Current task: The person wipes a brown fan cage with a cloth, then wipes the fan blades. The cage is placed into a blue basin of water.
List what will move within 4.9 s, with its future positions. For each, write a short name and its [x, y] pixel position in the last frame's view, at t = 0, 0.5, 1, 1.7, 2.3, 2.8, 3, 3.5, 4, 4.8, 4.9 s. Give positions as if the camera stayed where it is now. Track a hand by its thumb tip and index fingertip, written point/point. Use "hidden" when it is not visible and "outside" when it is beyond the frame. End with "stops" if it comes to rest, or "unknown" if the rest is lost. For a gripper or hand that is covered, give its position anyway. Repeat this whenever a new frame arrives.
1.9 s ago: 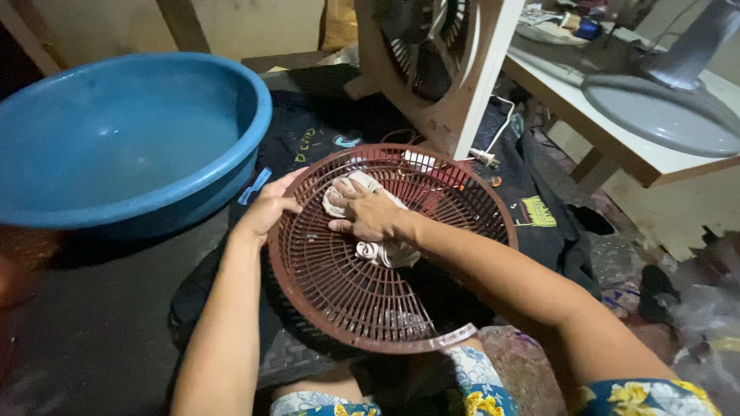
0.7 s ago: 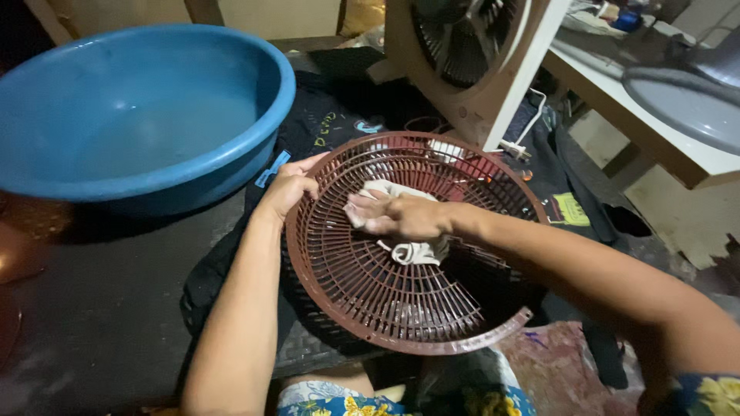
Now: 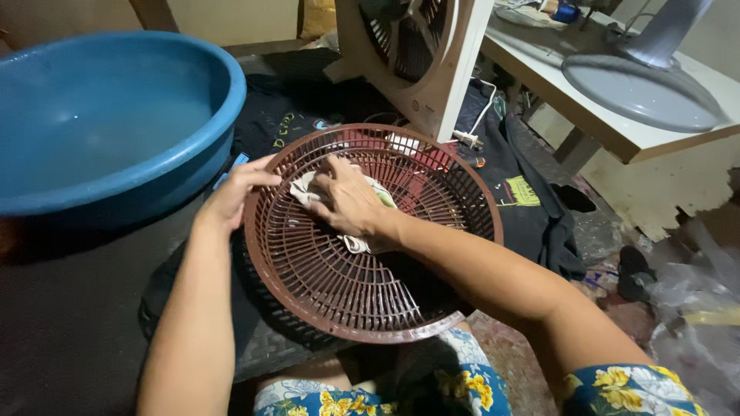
brown plastic fan cage: [372, 233] [362, 191] [376, 152] [414, 129] [427, 132] [428, 126] [423, 127] [434, 124] [427, 125] [421, 132] [415, 134]
white cloth: [341, 206] [328, 115] [368, 85] [398, 145] [394, 189] [408, 149] [411, 160] [423, 174] [411, 166] [421, 183] [423, 180]
left hand: [278, 182]/[297, 157] [239, 146]/[256, 117] [308, 77]/outside [394, 25]/outside [380, 41]/outside [395, 27]/outside [397, 31]/outside [396, 32]/outside [390, 38]/outside [377, 51]/outside [374, 53]/outside
right hand: [311, 206]/[317, 185] [332, 111]/[330, 94] [346, 91]/[359, 61] [384, 134]/[395, 108] [382, 194]/[376, 169] [391, 161]/[393, 133] [409, 148]/[406, 120] [418, 173]/[417, 159] [392, 176]/[390, 152] [413, 150]/[415, 133] [421, 146]/[418, 124]

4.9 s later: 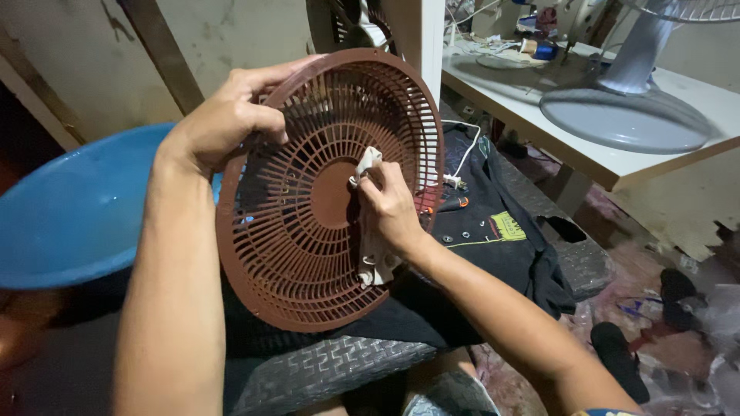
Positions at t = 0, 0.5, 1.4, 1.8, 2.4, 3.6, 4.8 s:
brown plastic fan cage: [331, 192] [332, 185] [346, 192] [347, 187] [330, 188] [339, 261] [351, 273]
white cloth: [372, 225] [350, 237] [298, 229] [288, 221] [341, 199] [346, 175] [320, 217]
left hand: [278, 133]/[322, 63] [272, 122]/[307, 56] [307, 113]/[325, 54] [303, 123]/[325, 60] [266, 138]/[304, 67] [284, 162]/[311, 129] [261, 219]/[286, 204]
right hand: [370, 194]/[361, 175] [342, 242]/[327, 213] [284, 201]/[273, 179] [265, 236]/[256, 217] [348, 180]/[353, 160] [362, 197]/[348, 162] [308, 209]/[313, 188]

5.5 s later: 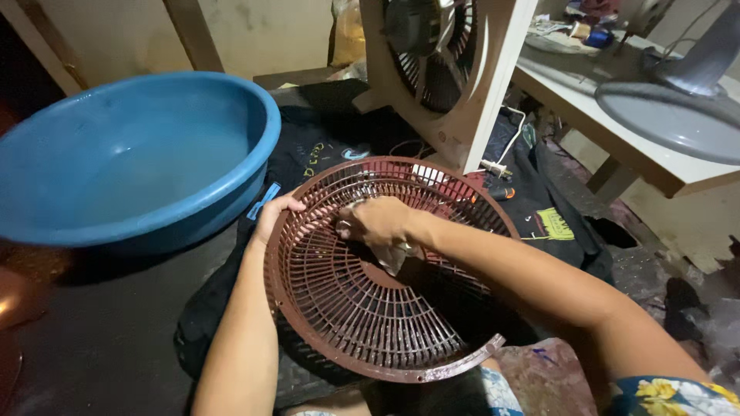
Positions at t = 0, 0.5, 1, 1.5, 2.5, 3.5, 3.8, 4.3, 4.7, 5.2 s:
brown plastic fan cage: [390, 269] [389, 270] [392, 269] [393, 272] [394, 274] [397, 276] [398, 274] [401, 283] [401, 278] [403, 273]
white cloth: [377, 237] [354, 223] [339, 228] [349, 258] [320, 270] [345, 227] [342, 231] [305, 254] [360, 214] [372, 207]
left hand: [300, 205]/[323, 186] [301, 205]/[324, 189] [301, 204]/[322, 191] [301, 208]/[323, 191] [303, 208]/[327, 190] [303, 206]/[328, 190] [305, 200]/[327, 186] [280, 185]/[311, 189] [309, 218]/[337, 189] [312, 217]/[335, 191]
right hand: [355, 230]/[355, 222] [352, 226]/[342, 212] [327, 260]/[311, 231] [361, 297]/[332, 276] [320, 312]/[292, 291] [357, 237]/[345, 221] [333, 254]/[334, 250] [294, 230]/[291, 209] [364, 174]/[378, 167] [377, 169]/[386, 163]

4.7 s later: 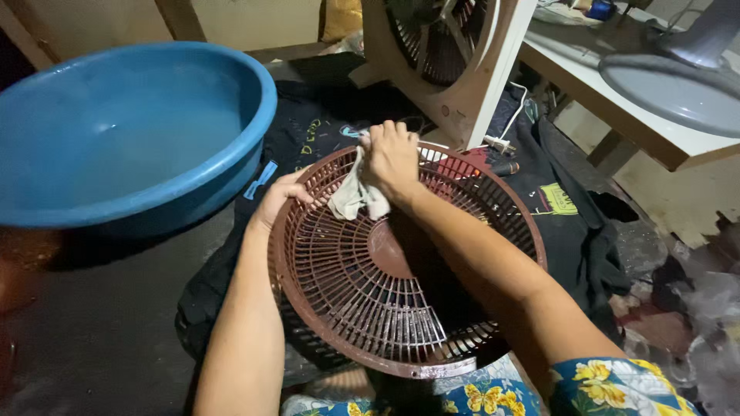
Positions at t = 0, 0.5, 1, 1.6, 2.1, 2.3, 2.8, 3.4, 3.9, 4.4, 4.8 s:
brown plastic fan cage: [405, 257] [406, 251] [389, 244] [393, 255] [397, 254] [397, 251] [394, 258] [393, 261] [392, 268] [395, 273] [404, 250]
white cloth: [358, 192] [372, 184] [419, 187] [375, 198] [347, 222] [356, 211] [350, 234] [367, 228] [354, 228] [351, 229] [376, 204]
left hand: [306, 197]/[334, 165] [309, 196]/[332, 167] [293, 197]/[318, 166] [292, 195]/[320, 167] [294, 196]/[320, 169] [295, 195]/[320, 168] [294, 198]/[319, 170] [293, 200]/[319, 172] [294, 205]/[316, 177] [304, 200]/[321, 179] [297, 210]/[312, 175]
right hand: [362, 149]/[376, 141] [375, 143]/[385, 137] [449, 146]/[455, 147] [346, 217]/[345, 208] [337, 245]/[329, 235] [329, 220]/[327, 210] [363, 264]/[339, 241] [381, 244]/[363, 236] [374, 235]/[334, 217] [333, 230]/[316, 212] [374, 201]/[362, 181]

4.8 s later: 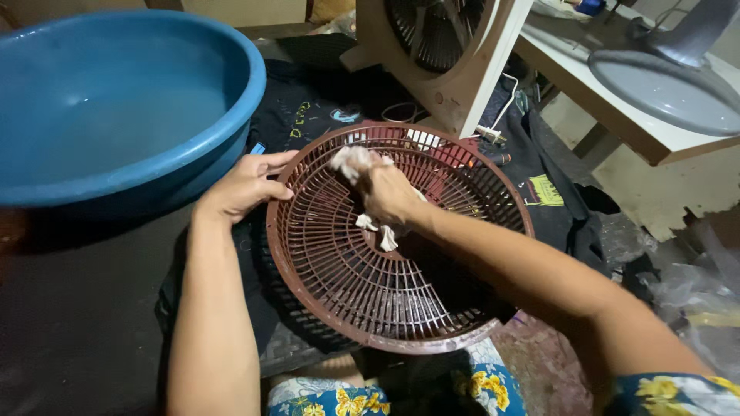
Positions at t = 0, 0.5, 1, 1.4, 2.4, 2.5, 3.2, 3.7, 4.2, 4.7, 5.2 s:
brown plastic fan cage: [399, 238] [400, 262] [397, 263] [399, 267] [398, 269] [397, 269] [402, 273] [408, 273] [409, 275] [408, 276] [407, 270]
white cloth: [370, 191] [387, 219] [405, 226] [381, 222] [366, 223] [358, 210] [352, 222] [338, 208] [378, 239] [378, 229] [388, 240]
left hand: [289, 193]/[305, 157] [304, 187]/[330, 156] [305, 187]/[326, 156] [308, 189]/[329, 159] [316, 168]/[332, 156] [315, 166]/[331, 155] [318, 168]/[334, 157] [310, 160]/[325, 161] [326, 171]/[337, 161] [320, 161]/[337, 164] [298, 210]/[285, 186]
right hand: [368, 187]/[357, 166] [391, 209]/[369, 205] [385, 215]/[360, 202] [367, 205]/[339, 187] [327, 220]/[319, 206] [310, 225]/[310, 206] [319, 237]/[307, 221] [299, 211]/[291, 180] [344, 228]/[348, 230] [335, 208]/[337, 204] [354, 227]/[363, 226]

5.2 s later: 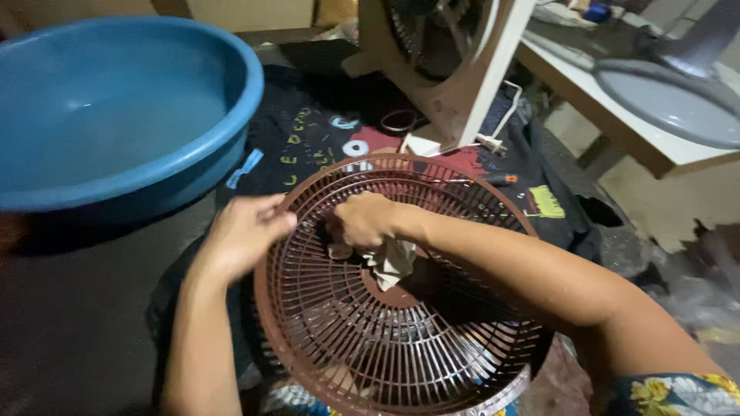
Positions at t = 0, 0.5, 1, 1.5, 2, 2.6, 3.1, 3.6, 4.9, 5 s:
brown plastic fan cage: [400, 284] [387, 277] [381, 260] [386, 269] [385, 272] [384, 272] [388, 266] [387, 266] [391, 273] [391, 272]
white cloth: [382, 252] [389, 234] [396, 226] [371, 214] [342, 188] [358, 215] [392, 243] [354, 226] [345, 227] [351, 231]
left hand: [288, 223]/[277, 197] [285, 194]/[295, 152] [300, 174]/[316, 151] [303, 182]/[321, 154] [301, 179]/[318, 160] [303, 172]/[320, 153] [306, 169]/[315, 155] [305, 183]/[318, 160] stops
right hand: [347, 239]/[357, 238] [367, 203]/[365, 194] [356, 209]/[357, 198] [348, 186]/[344, 182] [327, 190]/[320, 157] [333, 193]/[323, 175] [369, 228]/[357, 232] [354, 234]/[324, 221] [353, 245]/[310, 220] [374, 249]/[329, 235]

